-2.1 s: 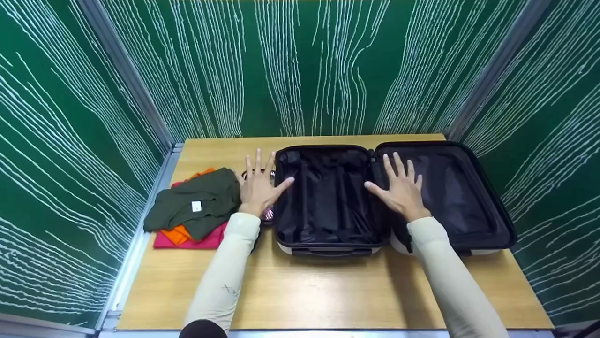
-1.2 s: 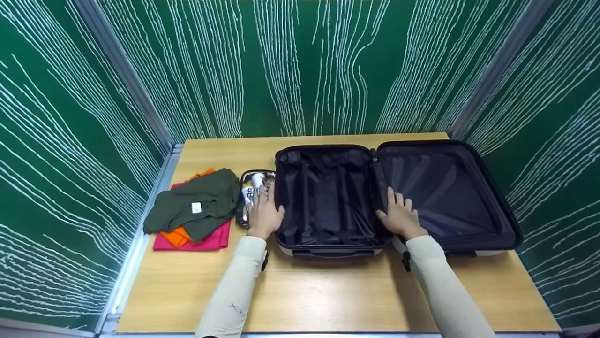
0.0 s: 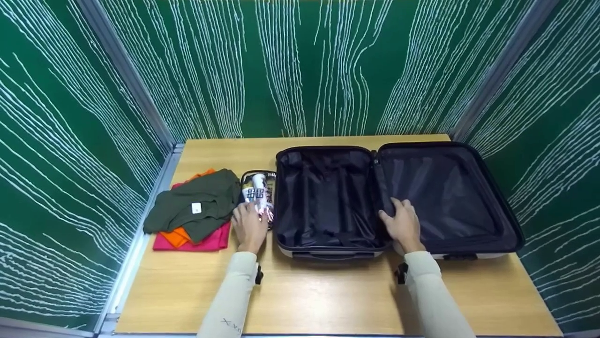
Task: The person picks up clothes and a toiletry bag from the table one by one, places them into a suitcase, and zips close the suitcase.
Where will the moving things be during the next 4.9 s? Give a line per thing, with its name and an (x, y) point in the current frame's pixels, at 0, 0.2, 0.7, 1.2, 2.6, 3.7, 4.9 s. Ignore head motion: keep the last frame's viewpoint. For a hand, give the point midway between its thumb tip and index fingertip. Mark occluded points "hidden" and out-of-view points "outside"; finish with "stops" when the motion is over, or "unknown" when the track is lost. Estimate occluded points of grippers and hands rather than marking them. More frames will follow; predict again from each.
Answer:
left hand: (271, 205) (264, 208) (259, 211) (259, 216) (262, 211) stops

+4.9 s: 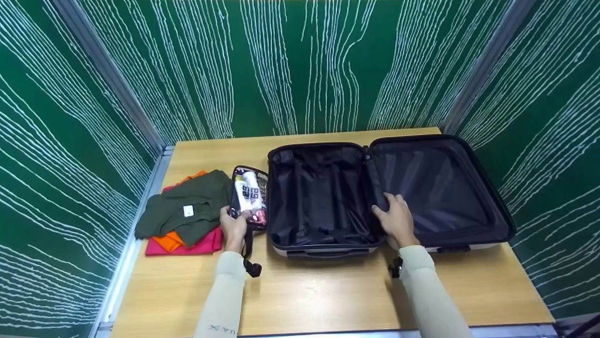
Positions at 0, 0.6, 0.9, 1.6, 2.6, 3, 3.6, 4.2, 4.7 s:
clear toiletry bag: (249, 195) (245, 193) (242, 189) (238, 183) (246, 175) (252, 172) (265, 170) (274, 171) (284, 172)
left hand: (252, 208) (247, 205) (244, 202) (242, 195) (249, 186) (255, 182) (268, 181) (278, 181) (288, 181)

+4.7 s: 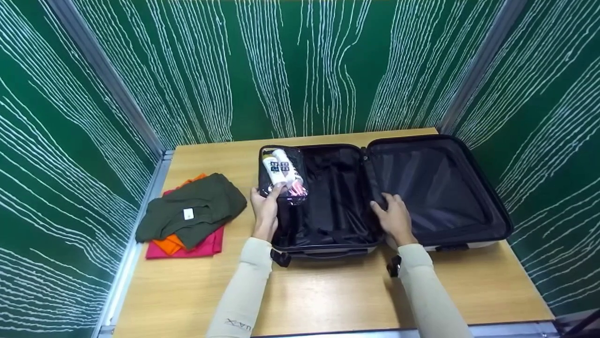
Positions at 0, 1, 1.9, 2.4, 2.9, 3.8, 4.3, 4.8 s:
clear toiletry bag: (282, 174) (299, 179) (306, 183) (310, 186) (317, 187) (317, 189) (314, 189) (309, 191)
left hand: (286, 182) (301, 185) (310, 190) (313, 192) (321, 194) (323, 198) (322, 199) (316, 199)

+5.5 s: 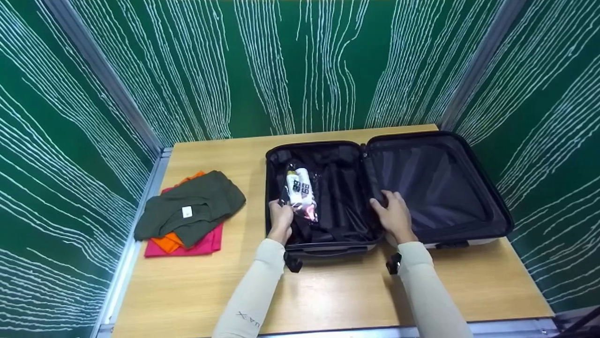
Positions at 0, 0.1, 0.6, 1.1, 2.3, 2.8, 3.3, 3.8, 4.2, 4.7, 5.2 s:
left hand: (300, 202) (299, 203) (297, 202) (297, 205) (296, 200) (297, 189) (285, 177) (264, 187) (245, 200) (238, 201) (242, 205)

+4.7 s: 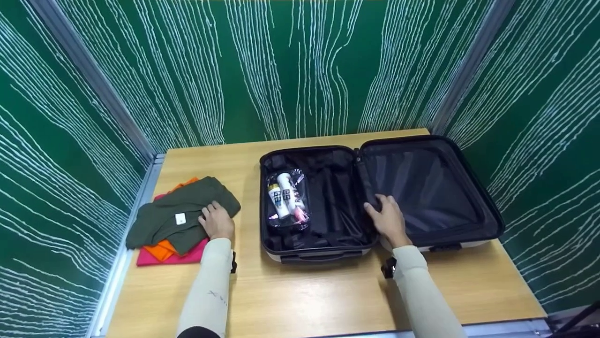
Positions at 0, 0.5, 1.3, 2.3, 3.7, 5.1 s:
left hand: (232, 207) (236, 210) (233, 209) (230, 206) (218, 205) (205, 194)

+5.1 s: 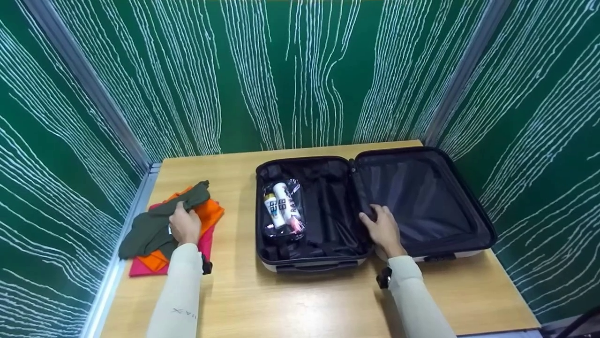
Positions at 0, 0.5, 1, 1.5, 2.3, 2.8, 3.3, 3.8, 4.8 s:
dark green shirt: (165, 223) (158, 220) (156, 214) (155, 204) (152, 186) (158, 180) (170, 178) (189, 176) (222, 170)
left hand: (201, 204) (188, 199) (181, 194) (172, 187) (149, 172) (150, 164) (161, 160) (181, 157) (218, 145)

